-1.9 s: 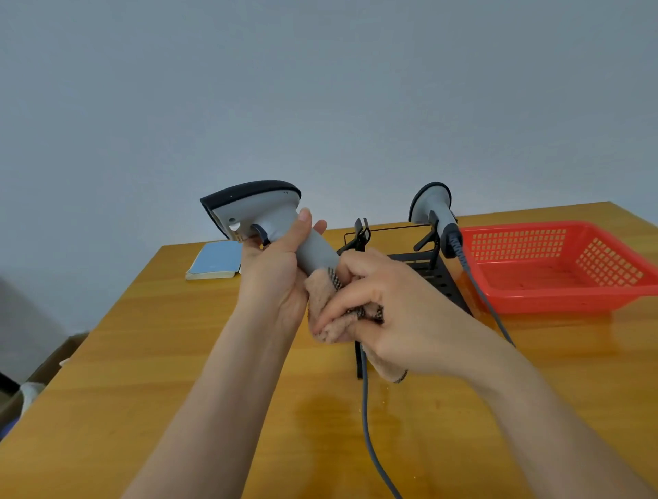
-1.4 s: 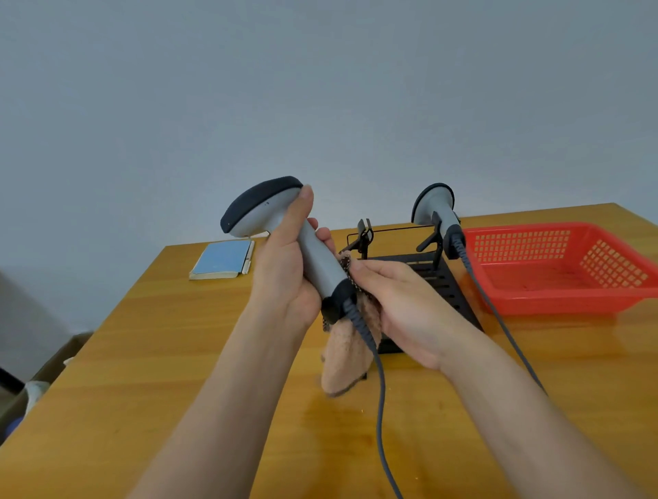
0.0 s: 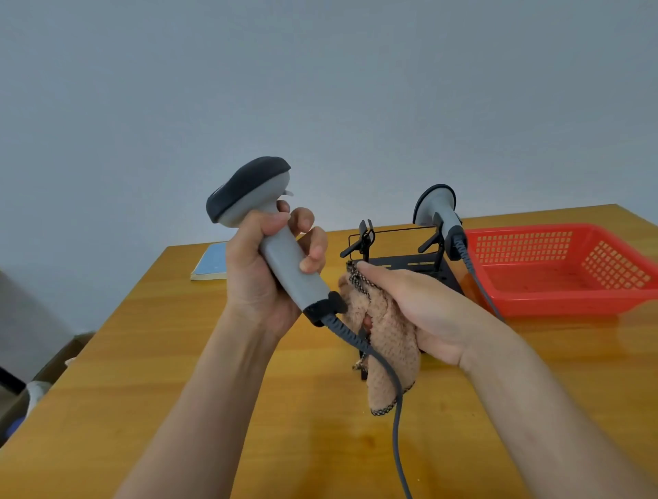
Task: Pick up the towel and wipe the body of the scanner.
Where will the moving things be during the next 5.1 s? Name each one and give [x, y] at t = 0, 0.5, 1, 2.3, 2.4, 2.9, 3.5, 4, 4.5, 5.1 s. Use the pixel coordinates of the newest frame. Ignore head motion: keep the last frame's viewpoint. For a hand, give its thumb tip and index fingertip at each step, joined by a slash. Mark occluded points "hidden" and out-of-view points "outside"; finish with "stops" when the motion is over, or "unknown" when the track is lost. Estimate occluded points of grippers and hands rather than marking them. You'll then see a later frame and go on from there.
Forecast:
gray and black barcode scanner: [278, 242] [317, 261] [333, 268] [329, 270] [328, 270] [339, 265] [347, 237] [349, 256] [339, 245] [344, 260]
peach towel with checkered trim: [385, 334] [380, 299] [391, 296] [411, 294] [413, 291] [406, 289] [382, 314] [396, 318] [389, 284] [367, 305]
left hand: [293, 223]/[293, 216] [348, 239]/[348, 222] [380, 285]/[380, 246] [368, 284]/[369, 251] [363, 287]/[372, 254] [377, 264]/[357, 237] [358, 260]/[348, 253] [363, 265]/[347, 243] [340, 219]/[359, 240] [322, 210]/[364, 274]
right hand: [352, 267]/[336, 306] [373, 224]/[342, 234] [375, 239]/[364, 232] [398, 229]/[395, 217] [402, 227]/[400, 212] [388, 225]/[396, 214] [349, 257]/[367, 245] [384, 261]/[397, 260] [391, 240]/[376, 225] [352, 241]/[337, 242]

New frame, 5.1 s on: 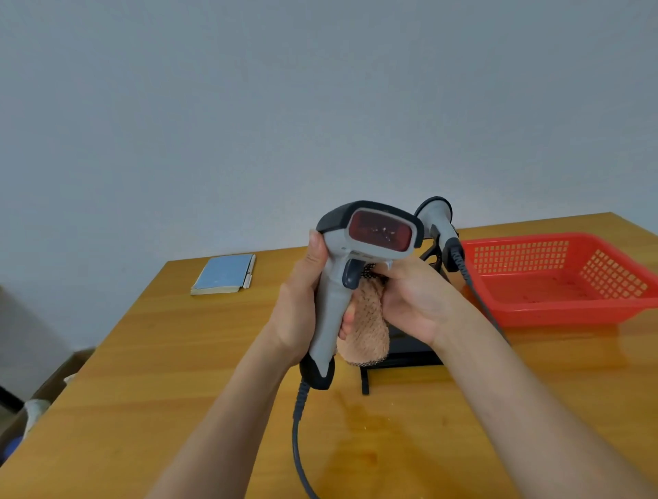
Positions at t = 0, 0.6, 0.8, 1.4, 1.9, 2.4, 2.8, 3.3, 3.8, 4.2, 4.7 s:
gray and black barcode scanner: [341, 276] [323, 269] [318, 270] [303, 269] [309, 270] [314, 267] stops
peach towel with checkered trim: [365, 319] [368, 313] [376, 307] [399, 289] [407, 290] [375, 281] [386, 284] [393, 267] [390, 274] [399, 256] [385, 250]
left hand: [319, 227]/[361, 289] [290, 230]/[338, 289] [284, 236]/[334, 287] [271, 240]/[321, 287] [274, 232]/[329, 291] [279, 231]/[344, 287] [275, 237]/[337, 289] [281, 236]/[343, 289] [280, 235]/[338, 288] [277, 234]/[337, 287] [281, 237]/[343, 290]
right hand: [350, 256]/[335, 257] [365, 240]/[352, 231] [370, 238]/[359, 226] [394, 211]/[370, 218] [384, 208]/[396, 195] [365, 217]/[362, 205] [379, 228]/[366, 224] [385, 202]/[375, 194] [394, 215]/[374, 213] [400, 207]/[417, 170] [378, 225]/[376, 198]

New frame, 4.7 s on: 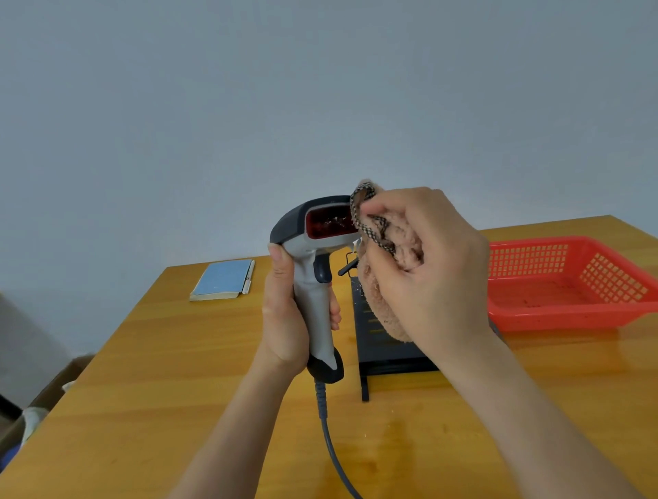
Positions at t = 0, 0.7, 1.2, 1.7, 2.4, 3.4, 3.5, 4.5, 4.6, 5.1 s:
peach towel with checkered trim: [382, 257] [389, 287] [377, 289] [387, 310] [388, 313] [387, 313] [386, 316] [375, 282] [378, 291] [370, 288]
right hand: [375, 232]/[373, 205] [419, 222]/[400, 195] [370, 232]/[363, 219] [396, 227]/[375, 212] [396, 240]/[375, 235] [393, 244]/[367, 241] [402, 236]/[378, 226] [373, 247]/[358, 231] [384, 238]/[376, 222] [361, 232]/[369, 217]

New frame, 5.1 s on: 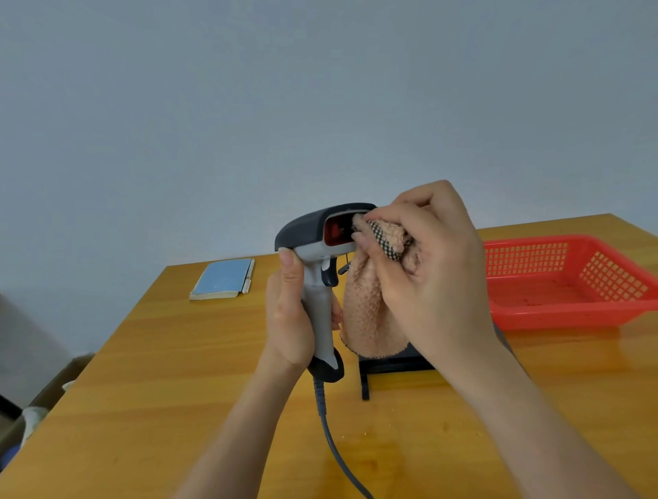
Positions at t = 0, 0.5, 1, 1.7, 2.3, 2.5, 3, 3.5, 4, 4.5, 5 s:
gray and black barcode scanner: [318, 276] [319, 272] [329, 275] [332, 265] [316, 270] [324, 273] [325, 275] [319, 269] [319, 281] [310, 268] [308, 268]
peach towel with checkered trim: [370, 286] [387, 292] [378, 292] [370, 288] [392, 262] [395, 247] [378, 246] [375, 247] [344, 257] [357, 252] [358, 249]
left hand: [287, 246]/[343, 303] [285, 241]/[345, 291] [301, 242]/[355, 297] [296, 225]/[369, 265] [282, 242]/[339, 292] [291, 238]/[345, 306] [298, 237]/[359, 277] [289, 240]/[341, 297] [293, 243]/[352, 278] [274, 240]/[338, 290] [270, 241]/[334, 289]
right hand: [361, 230]/[369, 215] [388, 220]/[392, 208] [382, 249]/[354, 223] [358, 247]/[357, 226] [384, 230]/[407, 219] [384, 230]/[405, 208] [352, 251]/[361, 226] [390, 251]/[362, 241] [335, 254]/[334, 227] [366, 262]/[352, 245] [351, 252]/[339, 231]

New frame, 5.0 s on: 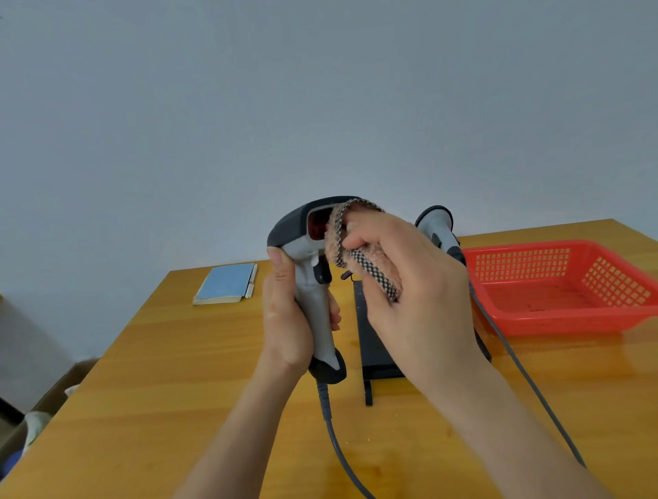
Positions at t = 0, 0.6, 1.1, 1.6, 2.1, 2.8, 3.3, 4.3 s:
gray and black barcode scanner: [313, 274] [319, 275] [312, 271] [323, 273] [331, 275] [331, 277] [325, 278] [313, 272]
peach towel with checkered trim: [362, 255] [356, 257] [409, 243] [377, 257] [390, 253] [363, 259] [351, 268] [340, 287]
left hand: [276, 247]/[338, 294] [286, 240]/[350, 279] [273, 245]/[338, 292] [285, 242]/[352, 294] [339, 254]/[351, 293] [335, 246]/[355, 288] [318, 259]/[343, 288] [318, 257]/[312, 294]
right hand: [355, 258]/[343, 237] [366, 253]/[349, 238] [410, 238]/[416, 208] [374, 266]/[365, 242] [384, 252]/[374, 229] [358, 251]/[342, 236] [357, 272]/[328, 249] [336, 293]/[319, 270]

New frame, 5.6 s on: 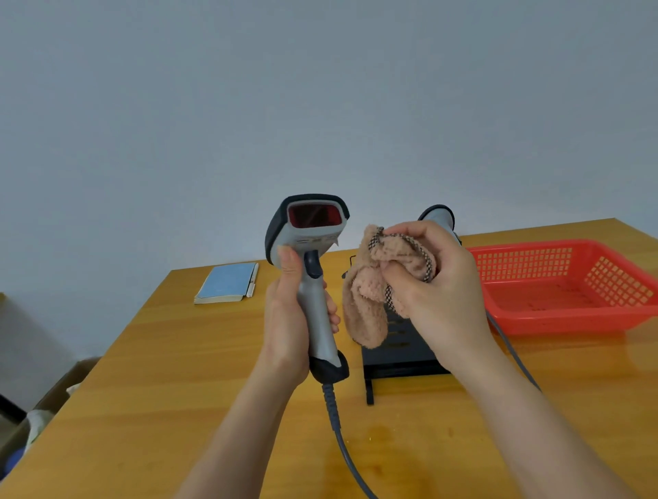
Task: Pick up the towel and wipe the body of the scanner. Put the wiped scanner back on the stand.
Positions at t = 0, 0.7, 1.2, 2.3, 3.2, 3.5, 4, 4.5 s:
gray and black barcode scanner: [311, 273] [329, 270] [320, 260] [356, 262] [392, 227] [389, 231] [374, 231] [368, 237]
peach towel with checkered trim: [382, 276] [378, 287] [354, 320] [369, 425] stops
left hand: [288, 247]/[331, 289] [313, 244]/[355, 256] [301, 229]/[337, 243] [318, 246]/[340, 247] [379, 285]/[330, 258] [376, 283]/[332, 260] [367, 277]/[337, 264] [365, 281]/[341, 268]
right hand: [381, 259]/[379, 235] [370, 267]/[369, 248] [360, 317]/[338, 306] [352, 289]/[345, 303] [406, 233]/[382, 267] [410, 230]/[383, 265] [386, 232]/[371, 255] [376, 237]/[368, 238]

